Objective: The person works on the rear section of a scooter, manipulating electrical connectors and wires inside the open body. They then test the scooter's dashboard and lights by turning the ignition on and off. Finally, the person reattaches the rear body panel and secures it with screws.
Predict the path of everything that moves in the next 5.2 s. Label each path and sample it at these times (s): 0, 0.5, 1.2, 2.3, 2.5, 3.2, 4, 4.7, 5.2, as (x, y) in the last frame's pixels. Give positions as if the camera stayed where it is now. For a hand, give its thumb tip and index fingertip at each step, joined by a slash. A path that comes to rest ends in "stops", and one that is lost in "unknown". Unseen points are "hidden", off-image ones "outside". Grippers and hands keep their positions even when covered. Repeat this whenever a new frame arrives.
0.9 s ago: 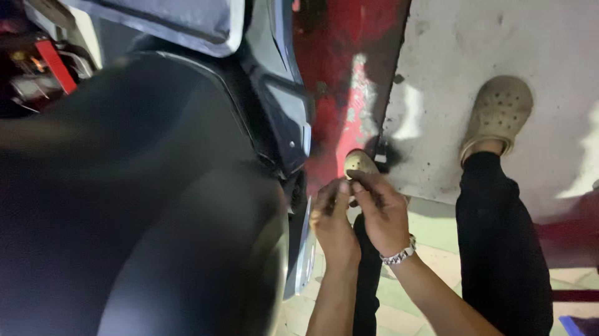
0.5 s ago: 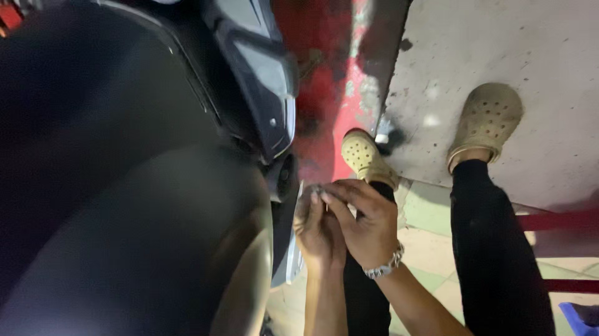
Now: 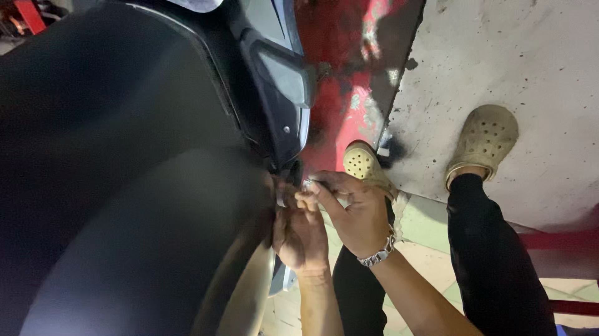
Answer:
dark blue scooter rear body panel: (122, 187) (130, 173) (133, 169) (130, 167) (131, 166) (110, 215) (134, 270) (129, 278) (106, 251)
small silver screw: (308, 185) (276, 169) (270, 168) (263, 178) hidden hidden hidden hidden hidden
left hand: (279, 212)/(278, 185) (279, 215)/(279, 183) (277, 219)/(281, 190) (268, 234)/(281, 201) (269, 230)/(282, 197) (307, 247)/(315, 231) outside outside outside
right hand: (316, 186)/(315, 178) (283, 175)/(283, 167) (279, 176)/(276, 168) (267, 177)/(257, 170) (266, 178)/(258, 168) (327, 244)/(326, 226) (46, 200)/(8, 60) (40, 187)/(55, 62) (59, 24)/(108, 19)

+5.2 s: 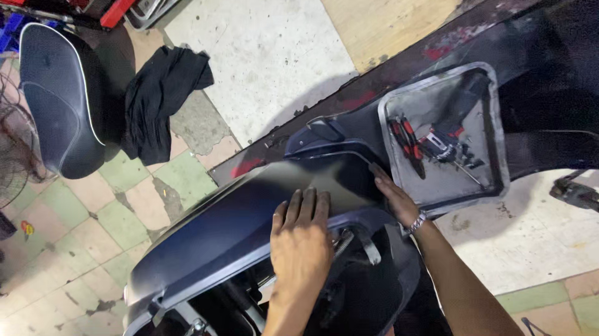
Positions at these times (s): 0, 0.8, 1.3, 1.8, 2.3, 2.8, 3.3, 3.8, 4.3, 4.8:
dark blue scooter rear body panel: (271, 257) (276, 261) (270, 259) (278, 258) (263, 262) (242, 290) (245, 291) (240, 281) (198, 301) (245, 288)
left hand: (328, 230)/(322, 193) (324, 220)/(327, 185) (359, 275)/(351, 237) outside/(371, 333) outside outside outside outside/(204, 311) outside/(185, 321) (156, 300)/(168, 290)
right hand: (379, 178)/(372, 165) (384, 191)/(386, 180) (385, 219)/(381, 211) (394, 243)/(385, 236) (416, 275)/(415, 253) outside outside outside outside outside

